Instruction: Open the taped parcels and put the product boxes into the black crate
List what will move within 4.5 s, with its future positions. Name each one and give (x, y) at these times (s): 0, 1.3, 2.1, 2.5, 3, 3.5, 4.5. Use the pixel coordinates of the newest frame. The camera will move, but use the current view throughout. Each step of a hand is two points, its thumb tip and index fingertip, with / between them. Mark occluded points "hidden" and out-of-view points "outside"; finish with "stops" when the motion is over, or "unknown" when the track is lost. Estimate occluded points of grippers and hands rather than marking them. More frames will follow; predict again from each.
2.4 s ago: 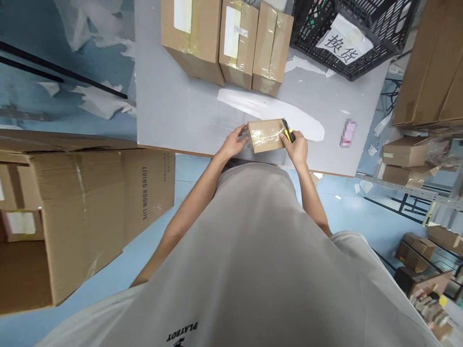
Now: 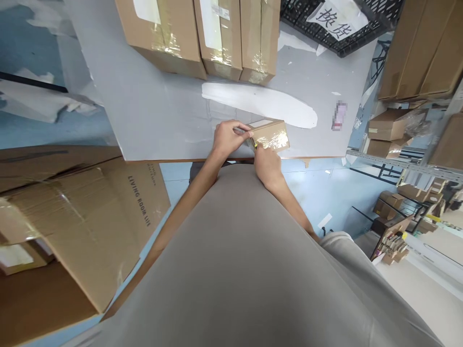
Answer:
small taped cardboard parcel: (270, 135) (269, 138) (270, 138) (242, 138) (226, 138) stops
yellow and black utility knife: hidden hidden (301, 140) (270, 147) (256, 145) (251, 145) (251, 153)
left hand: (252, 134)/(250, 131) (250, 137)/(248, 135) (258, 135)/(250, 126) (230, 129)/(227, 122) (250, 138)/(245, 132) (248, 138)/(244, 136) (246, 137)/(242, 138)

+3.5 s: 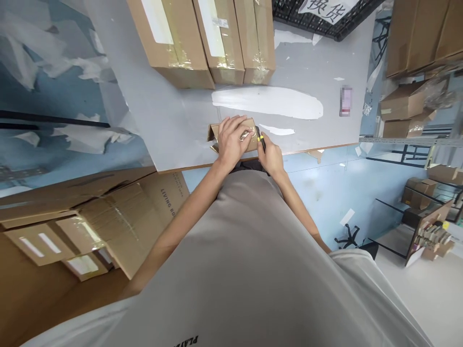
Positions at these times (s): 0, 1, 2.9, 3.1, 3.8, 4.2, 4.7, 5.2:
yellow and black utility knife: (260, 139) (269, 145) hidden (272, 162) (270, 147) (271, 142) (275, 154) (289, 132)
left hand: (257, 132)/(253, 131) (255, 131)/(252, 133) (253, 135)/(250, 136) (254, 135)/(251, 135) (251, 137)/(248, 138) (252, 136)/(248, 138) (251, 134)/(247, 136) (243, 134)/(238, 130)
right hand: (260, 143)/(259, 132) (264, 153)/(264, 147) unknown

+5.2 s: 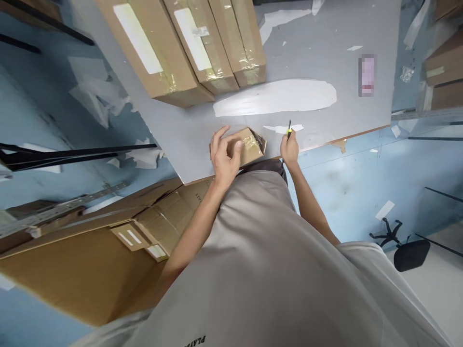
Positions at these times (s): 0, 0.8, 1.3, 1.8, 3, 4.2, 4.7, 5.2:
small taped cardboard parcel: (242, 147) (215, 155) (201, 163) (232, 155) (215, 165) (206, 154) (210, 151) (214, 157)
left hand: (240, 142)/(237, 138) (229, 157)/(209, 136) (201, 161)/(189, 147) (223, 139)/(221, 135) (236, 161)/(231, 152) (227, 141)/(228, 136) (231, 144)/(237, 139) (233, 142)/(236, 135)
right hand: (284, 131)/(285, 128) (260, 124)/(258, 130) (246, 122)/(245, 121) (262, 124)/(265, 121) (265, 130)/(264, 117) (251, 130)/(250, 131) (249, 125)/(248, 126) (246, 128)/(248, 127)

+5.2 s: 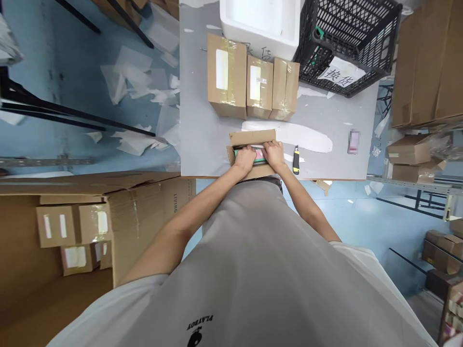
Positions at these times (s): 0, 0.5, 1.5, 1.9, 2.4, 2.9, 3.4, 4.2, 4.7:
small taped cardboard parcel: (254, 155) (248, 178) stops
green and pink product box: (258, 155) (260, 153) (255, 142) (243, 128) (245, 139) (243, 137) (245, 136) (239, 125) (256, 126)
left hand: (249, 155)/(252, 151) (246, 159)/(254, 147) (249, 155)/(244, 133) (247, 140)/(236, 114) (223, 130)/(211, 113) (228, 124)/(218, 119) (226, 140)/(231, 127) (243, 158)/(237, 132) (254, 159)/(239, 135)
right hand: (263, 148)/(263, 148) (267, 152)/(265, 143) (271, 147)/(269, 131) (259, 166)/(263, 142) (263, 160)/(269, 145) (253, 160)/(263, 141) (250, 166)/(250, 153) (256, 152)/(257, 142) unknown

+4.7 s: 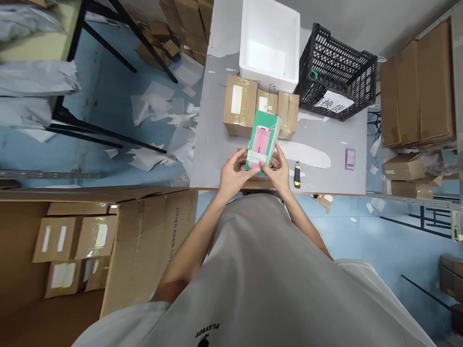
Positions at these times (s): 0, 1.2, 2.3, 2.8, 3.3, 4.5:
green and pink product box: (263, 142) (257, 147) (255, 150) (259, 148) (251, 169) (253, 153)
left hand: (261, 169)/(248, 150) (248, 168)/(242, 161) (249, 170)/(244, 160) (252, 172)/(243, 153) (234, 149)/(237, 153) (257, 136)/(250, 127)

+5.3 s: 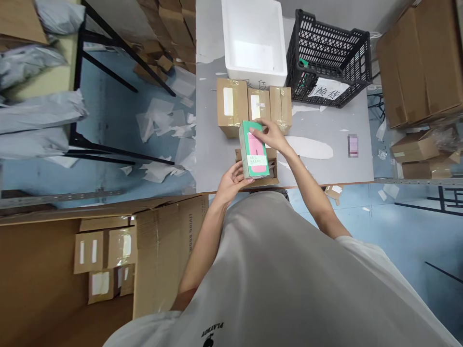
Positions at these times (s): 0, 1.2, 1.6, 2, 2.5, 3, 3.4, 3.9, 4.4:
green and pink product box: (254, 149) (251, 145) (242, 142) (248, 145) (242, 143) (244, 146) (243, 142) (247, 147) (241, 142)
left hand: (253, 179)/(246, 162) (250, 167)/(244, 161) (251, 167)/(233, 157) (240, 171)/(235, 161) (249, 169)/(231, 156) (242, 170)/(237, 164) (247, 167)/(231, 155) (244, 167)/(239, 163) (248, 166)/(232, 157)
right hand: (247, 129)/(252, 124) (255, 126)/(254, 120) (242, 132)/(249, 117) (252, 131)/(253, 119) (241, 136)/(249, 120) (242, 138)/(245, 125) (242, 137)/(254, 125) (248, 137)/(252, 130) (241, 138)/(254, 125)

